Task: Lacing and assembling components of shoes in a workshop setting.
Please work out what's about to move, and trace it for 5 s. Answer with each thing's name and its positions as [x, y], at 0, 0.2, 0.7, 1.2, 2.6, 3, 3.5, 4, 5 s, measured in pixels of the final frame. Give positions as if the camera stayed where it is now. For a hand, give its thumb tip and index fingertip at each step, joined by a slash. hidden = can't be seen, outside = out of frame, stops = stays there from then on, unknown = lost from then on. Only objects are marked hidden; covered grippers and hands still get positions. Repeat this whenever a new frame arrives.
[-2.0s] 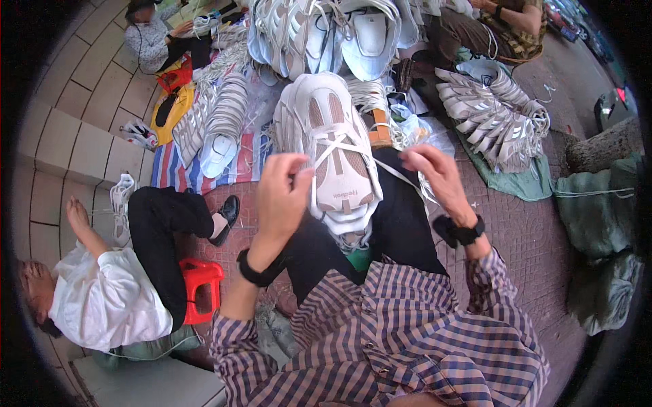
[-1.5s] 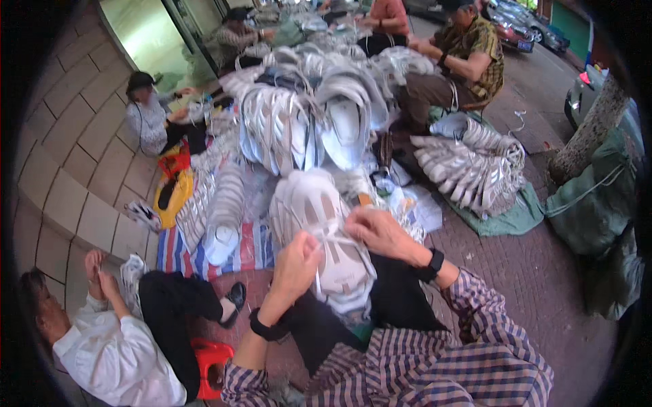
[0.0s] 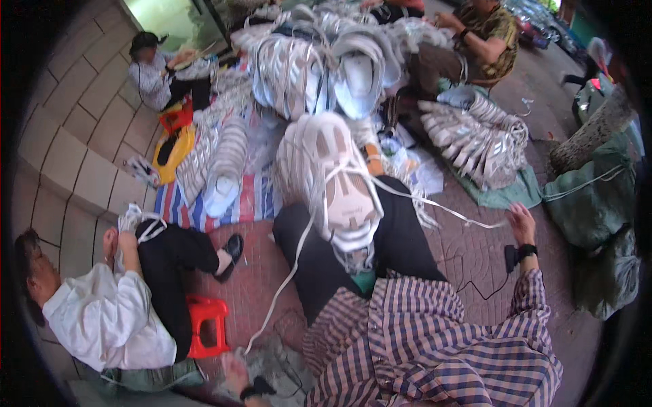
white shoelace: [340, 169] [339, 166] [342, 170] [337, 171] [342, 163] [339, 166] [330, 167] [326, 174] [350, 179]
left hand: [228, 361]/[223, 355] [249, 285]/[251, 281] [312, 182]/[310, 176] [310, 176]/[310, 178] [321, 191]/[317, 184] [326, 191]/[326, 183] [368, 220]/[365, 212] [365, 181]/[361, 173] [325, 176]/[320, 171]
right hand: [516, 210]/[516, 202] [453, 189]/[451, 188] [379, 166]/[372, 169] [369, 163]/[364, 161] [367, 174]/[362, 163] [365, 171]/[360, 159] [370, 173]/[363, 159] [377, 174]/[366, 161] [463, 202]/[451, 210]

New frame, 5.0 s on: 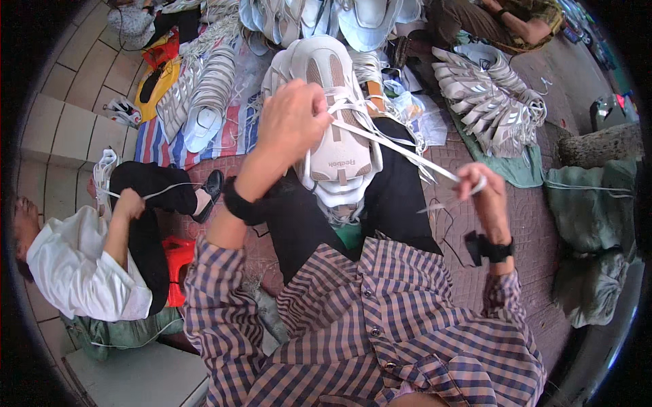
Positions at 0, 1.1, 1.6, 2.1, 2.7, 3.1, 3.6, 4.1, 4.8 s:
white shoelace: [348, 119] [354, 112] [330, 118] [343, 112] [334, 113] [335, 116] [332, 121] [330, 113] [338, 116]
left hand: [319, 114]/[314, 107] [335, 202]/[337, 201] [170, 263]/[168, 262] [284, 152]/[277, 138] [310, 132]/[302, 121] [303, 141]/[306, 157] [272, 166]/[277, 170] [167, 293]/[178, 290] [253, 167]/[261, 162]
right hand: [474, 169]/[459, 173] [366, 116]/[371, 118] [365, 100]/[374, 96] [414, 137]/[410, 148] [370, 148]/[372, 139] [385, 132]/[388, 148] [422, 144]/[411, 148] [539, 210]/[541, 206] [383, 127]/[382, 128]

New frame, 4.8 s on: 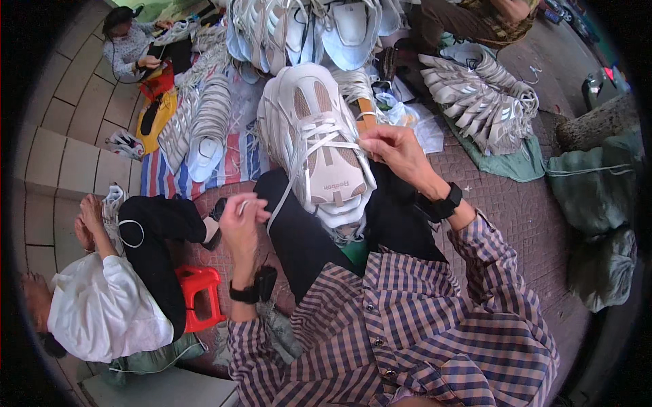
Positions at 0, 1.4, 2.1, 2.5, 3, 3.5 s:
left hand: [248, 200]/[255, 194] [294, 166]/[287, 155] [310, 184]/[311, 175] [287, 155]/[287, 150] [291, 121]/[287, 103] [297, 163]/[291, 151]
right hand: [368, 145]/[367, 146] [356, 148]/[350, 130] [352, 177]/[346, 165] [359, 168]/[351, 158] [342, 153]/[345, 139] [367, 129]/[362, 126]

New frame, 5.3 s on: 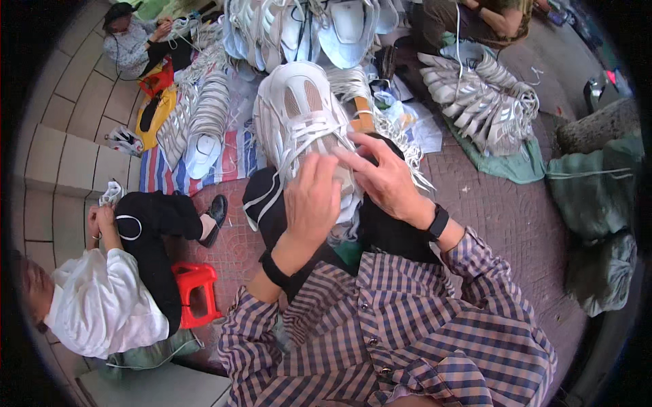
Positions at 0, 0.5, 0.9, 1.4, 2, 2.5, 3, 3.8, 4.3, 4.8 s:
white shoelace: [316, 132] [325, 128] [320, 129] [329, 134] [312, 135] [323, 138] [312, 143] [335, 132] [314, 130] [319, 145]
left hand: [336, 174]/[335, 157] [301, 152]/[296, 140] [288, 141]/[285, 129] [271, 131]/[274, 117] [346, 183]/[339, 166] [190, 232]/[196, 218] [248, 193]/[245, 180] [316, 157]/[316, 147] [102, 163]/[109, 132] [107, 308]/[102, 297]
right hand: [362, 176]/[342, 153] [334, 308]/[320, 306] [325, 191]/[325, 181] [540, 168]/[539, 154] [342, 130]/[338, 122] [362, 121]/[363, 111] [365, 146]/[376, 151] [372, 235]/[361, 228] [521, 123]/[520, 105] [564, 143]/[562, 136]

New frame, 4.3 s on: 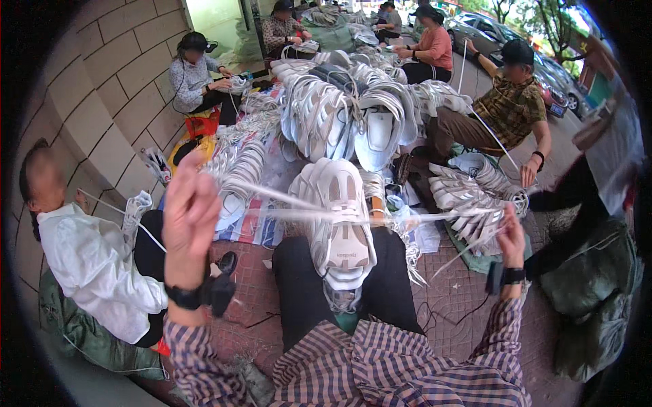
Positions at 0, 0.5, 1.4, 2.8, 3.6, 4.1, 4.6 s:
left hand: [188, 171]/[200, 152] [89, 295]/[88, 282] [288, 244]/[295, 244] [322, 234]/[308, 237] [323, 245]/[321, 241] [330, 231]/[325, 226] [336, 235]/[334, 228]
right hand: [505, 222]/[505, 206] [546, 233]/[545, 227] [381, 238]/[378, 231] [365, 234]/[367, 229] [367, 241]/[368, 227] [376, 229]/[376, 221] [370, 236]/[365, 228]

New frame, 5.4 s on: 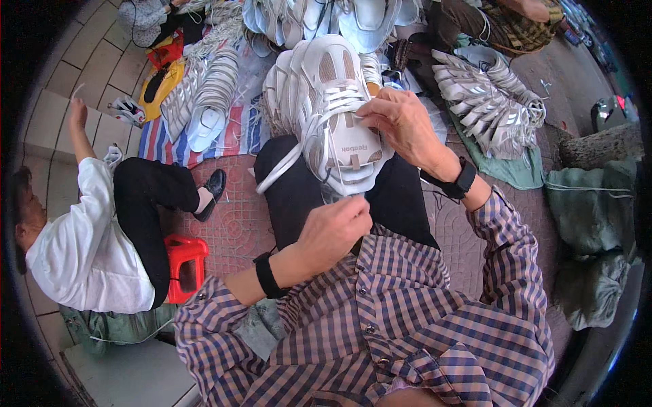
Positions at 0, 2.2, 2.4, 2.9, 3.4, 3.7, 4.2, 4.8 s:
white and beige shoe upper: [341, 104] [328, 103] [330, 105] [333, 104] [328, 107] stops
left hand: [364, 232]/[361, 231] [323, 126]/[322, 120] [315, 125]/[315, 112] [326, 127]/[329, 106] [300, 174]/[291, 168] [254, 191]/[255, 182] [288, 111]/[293, 99] [268, 129]/[263, 103]
right hand: [369, 123]/[366, 115] [348, 86]/[348, 85] [364, 127]/[358, 118] [363, 137]/[357, 128] [446, 131]/[440, 125] [501, 160]/[498, 159] [500, 163]/[495, 162] [487, 172]/[483, 172]

